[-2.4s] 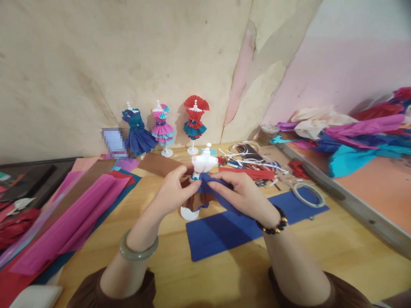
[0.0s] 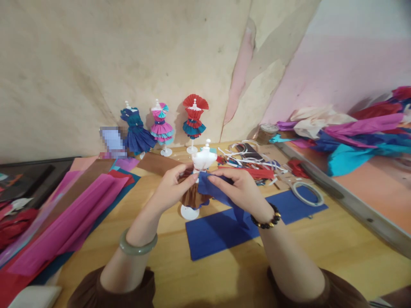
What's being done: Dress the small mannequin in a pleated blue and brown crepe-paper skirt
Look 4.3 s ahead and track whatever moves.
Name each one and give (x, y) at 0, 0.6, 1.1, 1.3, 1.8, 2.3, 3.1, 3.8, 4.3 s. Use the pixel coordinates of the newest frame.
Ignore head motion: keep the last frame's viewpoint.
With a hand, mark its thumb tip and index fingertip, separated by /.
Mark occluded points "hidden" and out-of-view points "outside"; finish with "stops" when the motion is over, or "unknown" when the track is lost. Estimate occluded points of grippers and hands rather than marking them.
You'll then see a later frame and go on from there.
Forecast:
left hand: (201, 175)/(204, 168) (204, 176)/(203, 169) (198, 174)/(200, 171) (197, 175)/(200, 175) (200, 173)/(202, 174) (199, 177)/(203, 178) (201, 183)/(205, 176) (202, 181)/(204, 167) (201, 185)/(208, 169)
right hand: (209, 179)/(204, 179) (210, 177)/(206, 179) (208, 178)/(203, 180) (208, 179)/(205, 180) (208, 180)/(205, 177) (209, 181)/(204, 179) (210, 179)/(205, 177) (211, 177)/(210, 179) (209, 184)/(208, 188)

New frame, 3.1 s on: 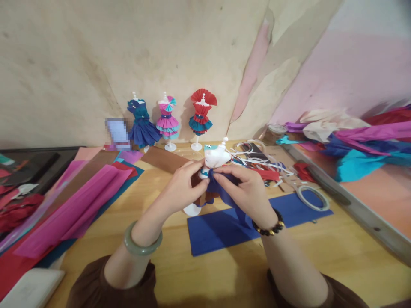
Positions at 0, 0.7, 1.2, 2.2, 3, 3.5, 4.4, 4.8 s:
left hand: (206, 179)/(211, 173) (208, 177)/(210, 164) (206, 181)/(214, 166) (208, 183)/(212, 167) (215, 182)/(212, 168) (212, 177)/(211, 168) (210, 180)/(210, 168) (210, 176)/(211, 167)
right hand: (216, 176)/(211, 174) (217, 174)/(216, 176) (215, 181)/(213, 184) (215, 174)/(216, 178) (213, 175)/(216, 169) (217, 178)/(215, 177) (217, 180)/(211, 180) (217, 181)/(211, 179)

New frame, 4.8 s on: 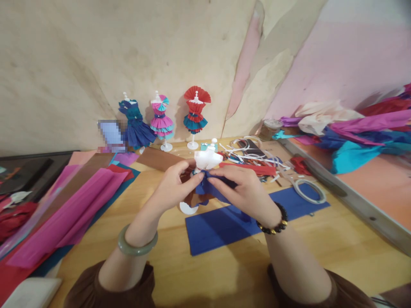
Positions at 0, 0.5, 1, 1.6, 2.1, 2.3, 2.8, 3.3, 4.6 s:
small white mannequin with brown skirt: (202, 175) (202, 175) (203, 176) (200, 178) (191, 183) (190, 184) (191, 184) (196, 185) (198, 183)
blue crepe-paper strip: (215, 189) (216, 190) (214, 188) (212, 186) (201, 177) (198, 179) (201, 191) (206, 201) (213, 198)
left hand: (205, 175)/(206, 166) (205, 175)/(206, 167) (206, 176)/(208, 167) (204, 171)/(203, 170) (199, 163)/(194, 171) (196, 162)/(191, 173) (198, 172)/(198, 177) (201, 178)/(200, 180) (203, 182)/(201, 159)
right hand: (211, 180)/(205, 178) (209, 179)/(206, 178) (209, 176)/(211, 178) (213, 173)/(213, 172) (211, 187)/(201, 189) (205, 194)/(195, 198) (214, 175)/(207, 170) (203, 187)/(209, 190) (210, 183)/(207, 187)

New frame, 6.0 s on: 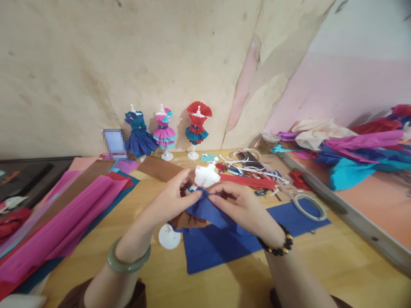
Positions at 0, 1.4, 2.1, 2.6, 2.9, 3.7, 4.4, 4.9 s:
left hand: (203, 191)/(202, 173) (205, 192)/(207, 187) (209, 192)/(209, 186) (203, 185)/(201, 193) (206, 192)/(205, 191) (207, 197)/(205, 191) (207, 196)/(203, 195) (208, 195)/(205, 196)

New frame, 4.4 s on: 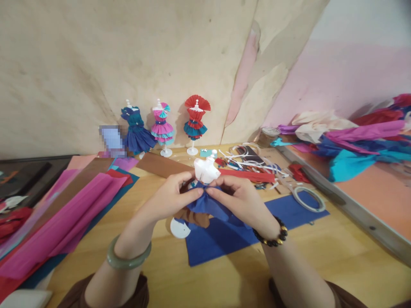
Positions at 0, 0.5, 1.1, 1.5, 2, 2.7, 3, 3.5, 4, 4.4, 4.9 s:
small white mannequin with brown skirt: (200, 188) (201, 188) (201, 192) (202, 192) (204, 193) (212, 184) (215, 183) (219, 182) (211, 189) (207, 189) (205, 189)
blue crepe-paper strip: (211, 205) (211, 205) (209, 210) (210, 210) (211, 210) (217, 194) (221, 191) (224, 188) (217, 204) stops
left hand: (206, 191)/(203, 190) (207, 190)/(205, 191) (210, 195)/(213, 185) (210, 202)/(214, 188) (207, 200)/(205, 159) (206, 193)/(208, 165) (204, 188)/(214, 190) (208, 196)/(220, 198) (219, 194)/(215, 176) (216, 191)/(213, 176) (211, 188)/(212, 177)
right hand: (207, 190)/(207, 192) (208, 189)/(209, 192) (205, 195)/(209, 195) (206, 195)/(209, 195) (209, 197)/(203, 178) (214, 181)/(213, 177) (217, 177)/(216, 174) (221, 175)/(221, 173) (213, 189)/(208, 177) (219, 187)/(211, 172) (215, 192)/(212, 193)

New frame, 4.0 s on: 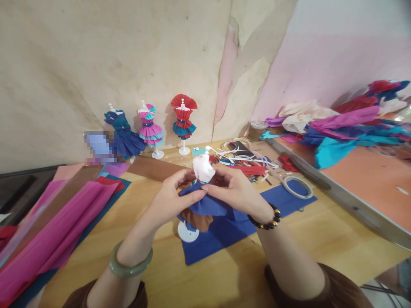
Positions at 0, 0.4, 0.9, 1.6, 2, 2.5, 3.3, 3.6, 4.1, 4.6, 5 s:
blue crepe-paper strip: (205, 202) (205, 201) (204, 201) (199, 202) (199, 203) (200, 201) (199, 200) (199, 199) (201, 199) (200, 199) (198, 196)
left hand: (206, 192)/(203, 175) (203, 189)/(202, 175) (198, 187)/(200, 176) (199, 189)/(199, 180) (199, 188)/(200, 178) (200, 192)/(203, 177) (199, 190)/(200, 179) (198, 192)/(200, 178) (202, 188)/(203, 179) (201, 188)/(202, 179) (197, 187)/(198, 177)
right hand: (201, 188)/(196, 176) (206, 186)/(199, 171) (203, 191)/(200, 192) (204, 193)/(199, 195) (204, 194)/(199, 196) (206, 191)/(201, 192) (204, 188)/(202, 191) (206, 187)/(204, 191) (203, 186)/(207, 189) (205, 191)/(203, 190) (204, 193)/(202, 193)

